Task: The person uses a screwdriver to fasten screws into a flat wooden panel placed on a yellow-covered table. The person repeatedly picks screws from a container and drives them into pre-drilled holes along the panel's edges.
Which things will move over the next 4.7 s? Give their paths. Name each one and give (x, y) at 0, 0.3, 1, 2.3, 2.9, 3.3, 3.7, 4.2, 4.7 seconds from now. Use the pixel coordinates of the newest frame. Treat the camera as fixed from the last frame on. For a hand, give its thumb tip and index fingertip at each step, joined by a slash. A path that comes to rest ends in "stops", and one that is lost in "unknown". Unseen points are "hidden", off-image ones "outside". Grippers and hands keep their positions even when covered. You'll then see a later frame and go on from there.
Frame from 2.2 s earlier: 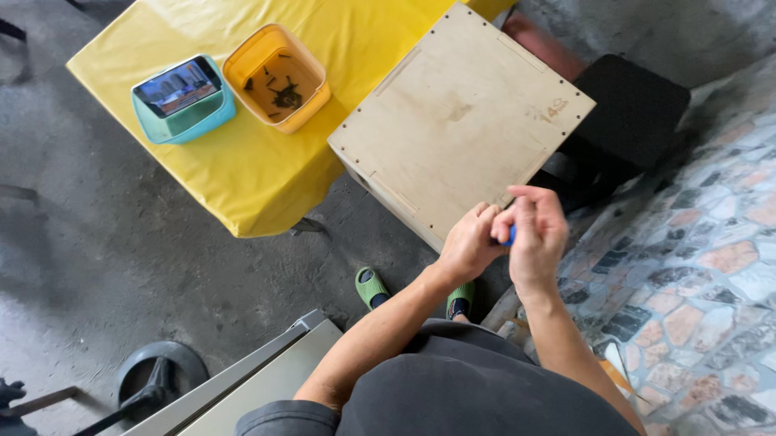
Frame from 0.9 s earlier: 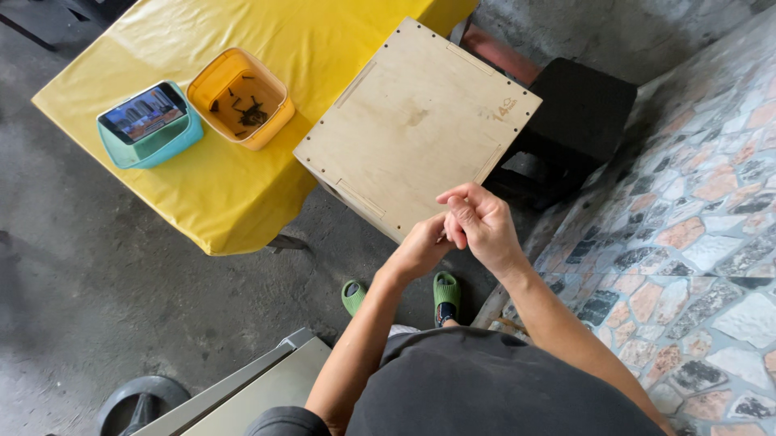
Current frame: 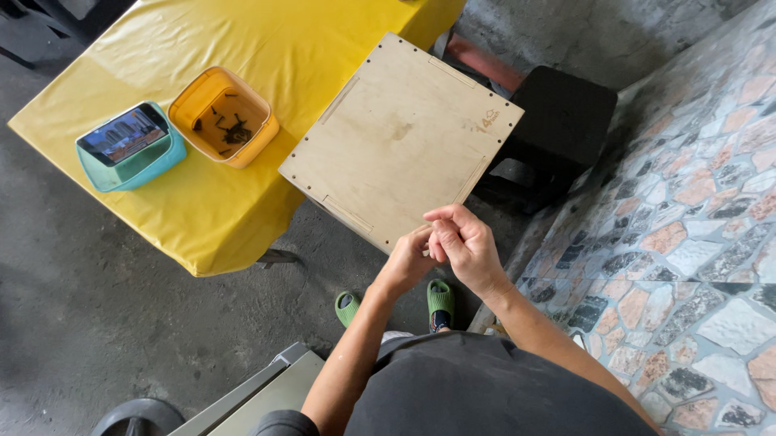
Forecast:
blue screwdriver with red cap: hidden (457, 244) (440, 230) (454, 231) (452, 240) (457, 232) (470, 238) stops
left hand: (449, 254)/(448, 239) (450, 254)/(448, 226) (450, 252)/(441, 229) (463, 246)/(457, 225) (447, 250)/(452, 230) (459, 251)/(449, 230) (454, 252)/(460, 233) (461, 255)/(451, 238) (449, 255)/(450, 245)
right hand: (437, 222)/(426, 221) (454, 210)/(441, 211) (429, 237)/(454, 221) (436, 240)/(456, 224) (461, 245)/(449, 224) (445, 245)/(454, 209) (473, 247)/(458, 207) (455, 236)/(462, 209) (449, 243)/(472, 206)

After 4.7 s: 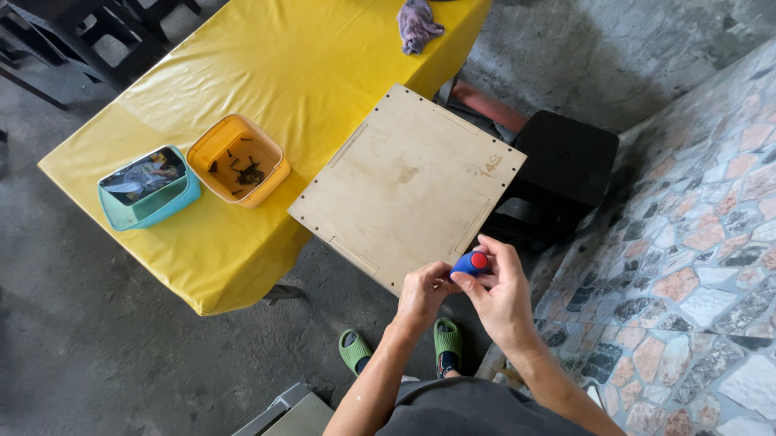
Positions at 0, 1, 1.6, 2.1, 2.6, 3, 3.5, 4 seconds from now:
blue screwdriver with red cap: (470, 265) (476, 256) (479, 252) (473, 270) (495, 231) (488, 221) (488, 219) (499, 223)
small black screw: hidden (444, 278) (443, 281) (446, 285) (429, 273) (415, 263) (399, 252) hidden
left hand: (455, 284)/(456, 274) (447, 285)/(441, 278) (446, 289)/(442, 279) (447, 289)/(442, 284) (451, 286)/(446, 278) (441, 284)/(443, 287) (396, 241)/(396, 248) (270, 180)/(253, 167)
right hand: (454, 273)/(477, 238) (476, 253)/(489, 229) (484, 245)/(486, 220) (493, 226)/(481, 235) (506, 190)/(499, 200) (491, 180)/(485, 190) (498, 180)/(489, 188) (526, 185)/(515, 192)

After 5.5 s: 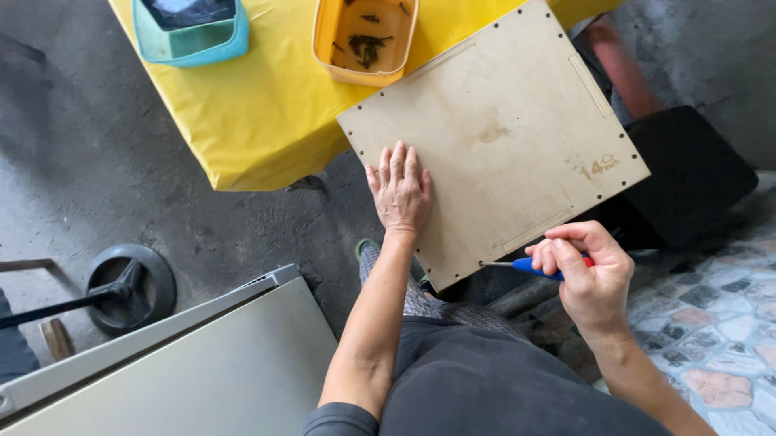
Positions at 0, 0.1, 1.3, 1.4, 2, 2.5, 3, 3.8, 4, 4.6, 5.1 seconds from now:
blue screwdriver with red cap: (533, 265) (533, 266) (510, 293) (511, 306) (518, 292) (518, 290) (519, 286) (516, 263) (510, 273) (509, 270) (498, 269)
right hand: (556, 239)/(550, 238) (555, 241)/(550, 239) (523, 291)/(515, 289) (499, 303)/(492, 299) (536, 271)/(529, 272) (494, 285)/(492, 282) (533, 265)/(524, 259) (499, 258)/(515, 228) (502, 255)/(514, 240) (511, 260)/(502, 257) (494, 253)/(480, 234)

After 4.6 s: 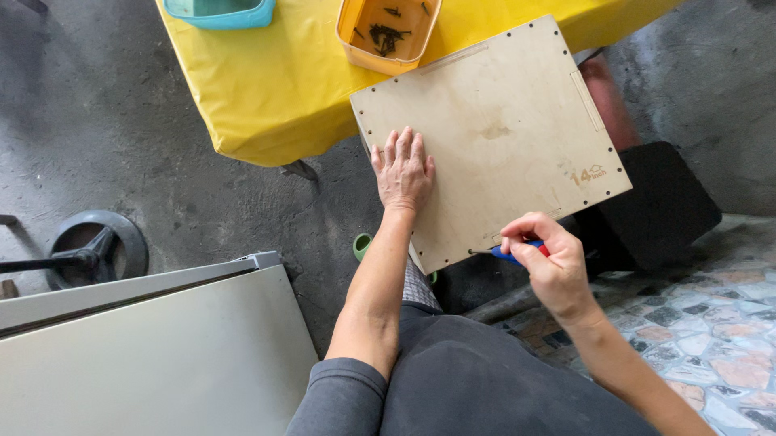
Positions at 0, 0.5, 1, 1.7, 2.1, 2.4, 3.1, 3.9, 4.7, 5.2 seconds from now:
blue screwdriver with red cap: (509, 251) (501, 247) (507, 266) (524, 254) (487, 274) (515, 242) (502, 256) (526, 238) (516, 250) (507, 247)
right hand: (512, 242)/(504, 238) (498, 231)/(487, 213) (485, 253)/(495, 230) (497, 250)/(529, 219) (466, 280)/(467, 272) (499, 244)/(500, 223) (476, 255)/(466, 249) (497, 233)/(513, 214) (510, 233)/(530, 212) (472, 247)/(474, 225)

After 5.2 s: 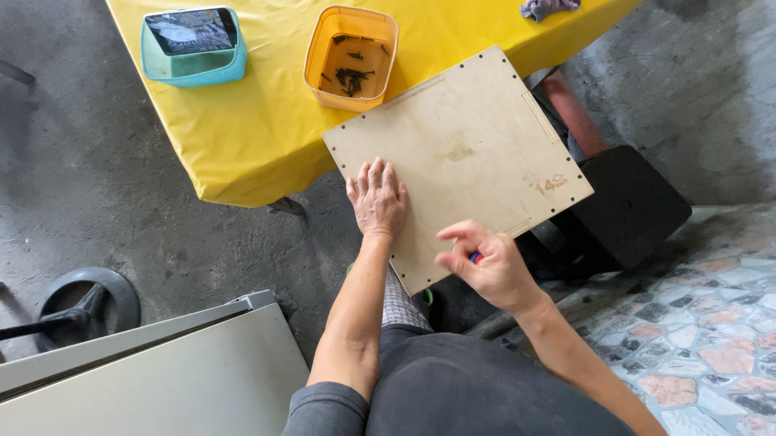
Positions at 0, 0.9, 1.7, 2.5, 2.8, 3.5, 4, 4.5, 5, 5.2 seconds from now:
blue screwdriver with red cap: (474, 258) (489, 253) (492, 256) (493, 255) (451, 279) (471, 283) (493, 255) (471, 263) (471, 270) (477, 262)
right hand: (441, 261)/(442, 240) (460, 249)/(486, 218) (467, 246)/(487, 227) (460, 248)/(474, 236) (430, 299)/(428, 283) (450, 300)/(451, 288) (464, 250)/(484, 238) (448, 268)/(457, 236) (442, 274)/(453, 267) (449, 268)/(456, 256)

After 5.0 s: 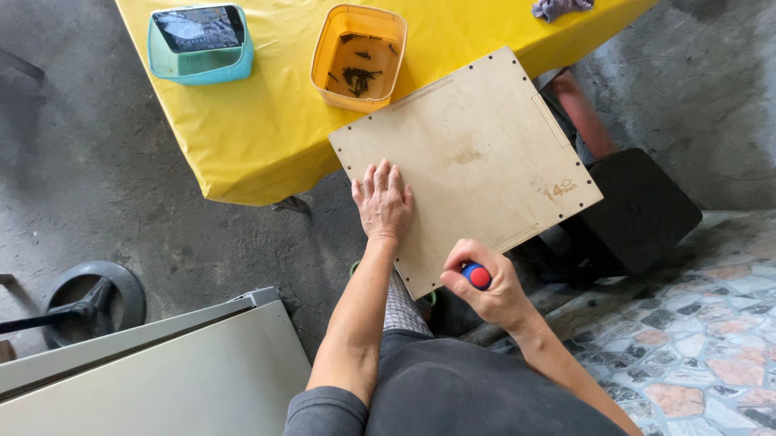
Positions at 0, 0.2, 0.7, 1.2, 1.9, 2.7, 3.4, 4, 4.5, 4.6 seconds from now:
blue screwdriver with red cap: (474, 275) (480, 267) (476, 272) (497, 266) (493, 260) (500, 273) (504, 251) (495, 258) (490, 281) (486, 281)
left hand: (407, 188)/(393, 166) (408, 189)/(395, 166) (408, 188)/(395, 165) (409, 189)/(396, 166) (408, 190)/(394, 167) (413, 199)/(405, 170) (486, 272)/(482, 253) (472, 266)/(484, 258) (479, 288)/(493, 262) (480, 286)/(494, 268)
right hand: (444, 278)/(455, 272) (451, 272)/(459, 261) (447, 270)/(449, 254) (475, 246)/(484, 230) (504, 223)/(497, 221) (501, 243)/(488, 242) (491, 251)/(506, 231) (514, 231)/(505, 224) (516, 247)/(503, 252) (504, 245)/(493, 251)

